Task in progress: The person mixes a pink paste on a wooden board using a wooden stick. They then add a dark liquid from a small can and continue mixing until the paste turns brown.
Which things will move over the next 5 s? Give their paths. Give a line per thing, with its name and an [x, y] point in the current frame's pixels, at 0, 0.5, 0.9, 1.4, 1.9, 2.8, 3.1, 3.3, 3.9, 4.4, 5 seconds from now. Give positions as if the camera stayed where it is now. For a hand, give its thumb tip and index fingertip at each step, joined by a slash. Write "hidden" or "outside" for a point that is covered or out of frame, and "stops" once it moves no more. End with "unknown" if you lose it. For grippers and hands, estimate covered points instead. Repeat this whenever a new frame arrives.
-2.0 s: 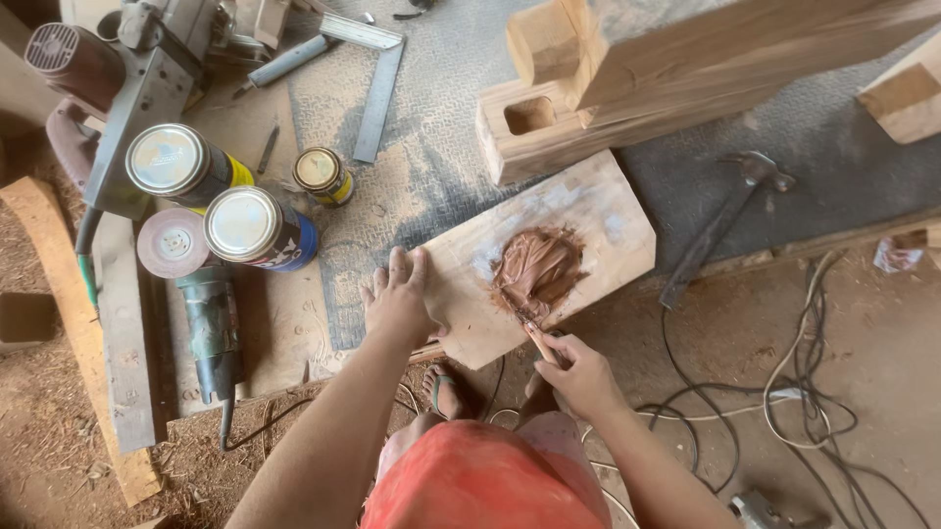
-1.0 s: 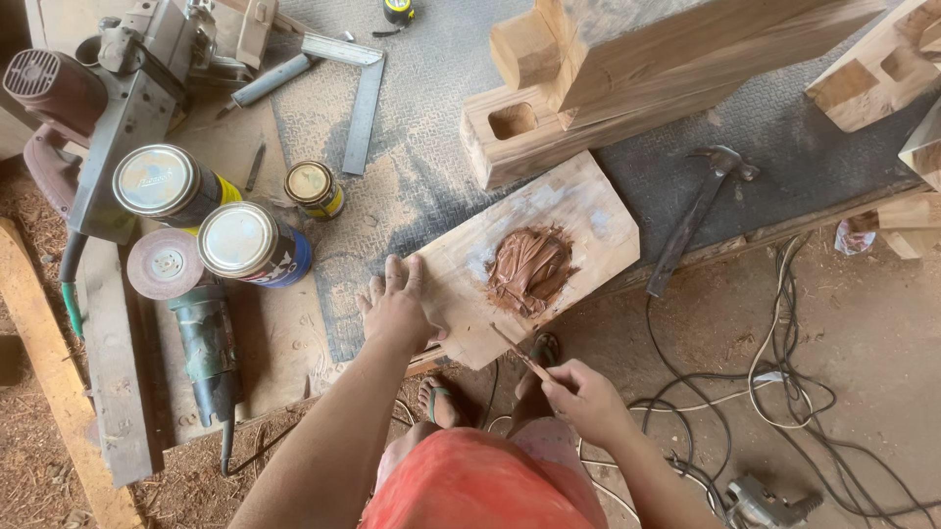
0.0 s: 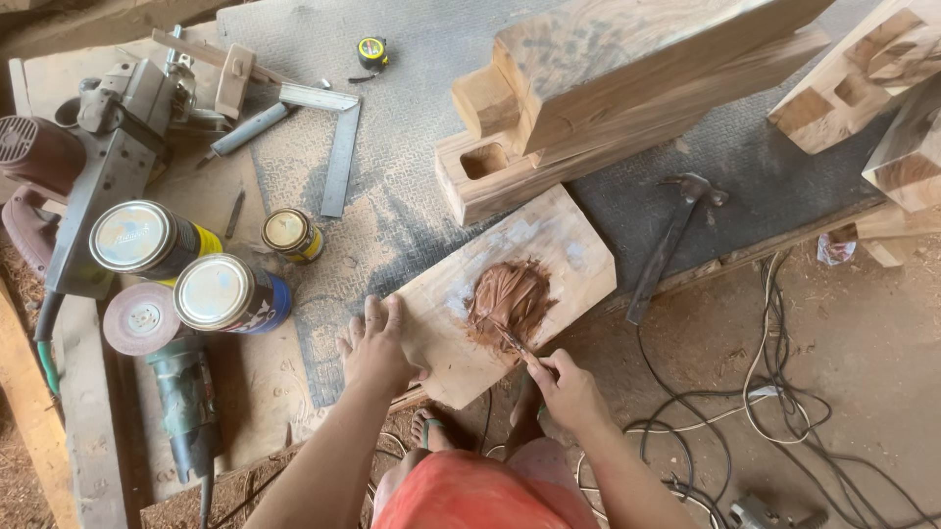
wooden mixing stick: [525, 353] [565, 303] [528, 310] [533, 326] [548, 328] [548, 333] [516, 346] [548, 301] [510, 330] [543, 326] [566, 305]
right hand: [532, 364]/[544, 360] [567, 312]/[579, 309] [558, 340]/[546, 314] [539, 327]/[529, 319] [562, 334]/[561, 326] [557, 334]/[548, 323] [529, 342]/[533, 341] [559, 315]/[560, 317] [539, 345]/[532, 326] [555, 338]/[550, 326] [584, 314]/[580, 307]

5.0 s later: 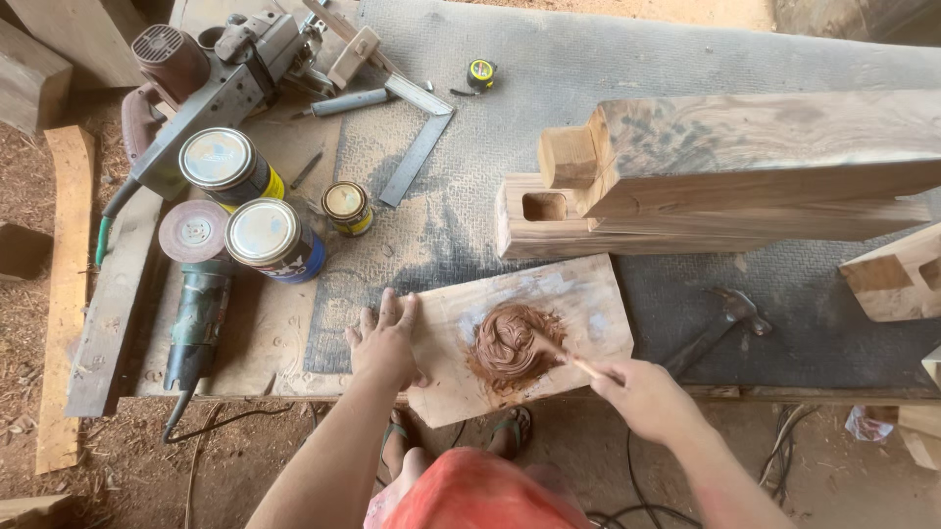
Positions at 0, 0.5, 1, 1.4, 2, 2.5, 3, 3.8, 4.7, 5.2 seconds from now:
wooden mixing stick: [576, 363] [578, 366] [520, 357] [572, 364] [537, 352] [548, 364] [589, 358] [544, 395] [521, 388] [559, 378]
left hand: [423, 387]/[415, 288] [421, 384]/[412, 288] [418, 389]/[410, 291] [420, 389]/[415, 292] [422, 382]/[414, 285] [419, 383]/[413, 286] [422, 384]/[413, 287] [417, 386]/[409, 288] [405, 389]/[409, 292] [401, 390]/[407, 290]
right hand: [590, 378]/[590, 370] [590, 384]/[584, 371] [529, 363]/[522, 357] [578, 369]/[569, 363] [553, 365]/[544, 363] [563, 378]/[554, 371] [600, 370]/[592, 365] [555, 419]/[552, 417] [534, 418]/[514, 402] [574, 390]/[563, 404]

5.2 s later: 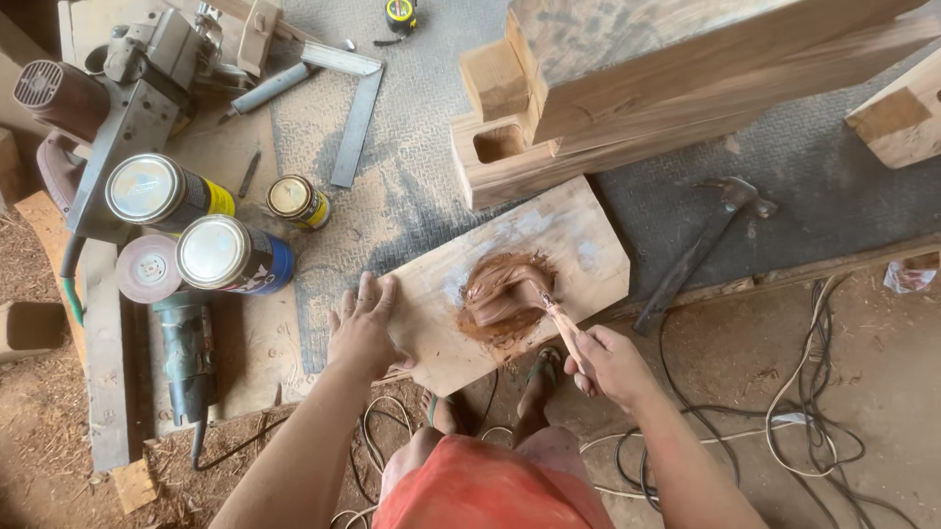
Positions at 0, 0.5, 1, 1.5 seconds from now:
wooden mixing stick: [563, 323] [507, 356] [506, 347] [543, 349]
right hand: [580, 332]/[572, 348] [521, 370]/[521, 390] [521, 372]/[527, 388] [545, 363]/[561, 365]

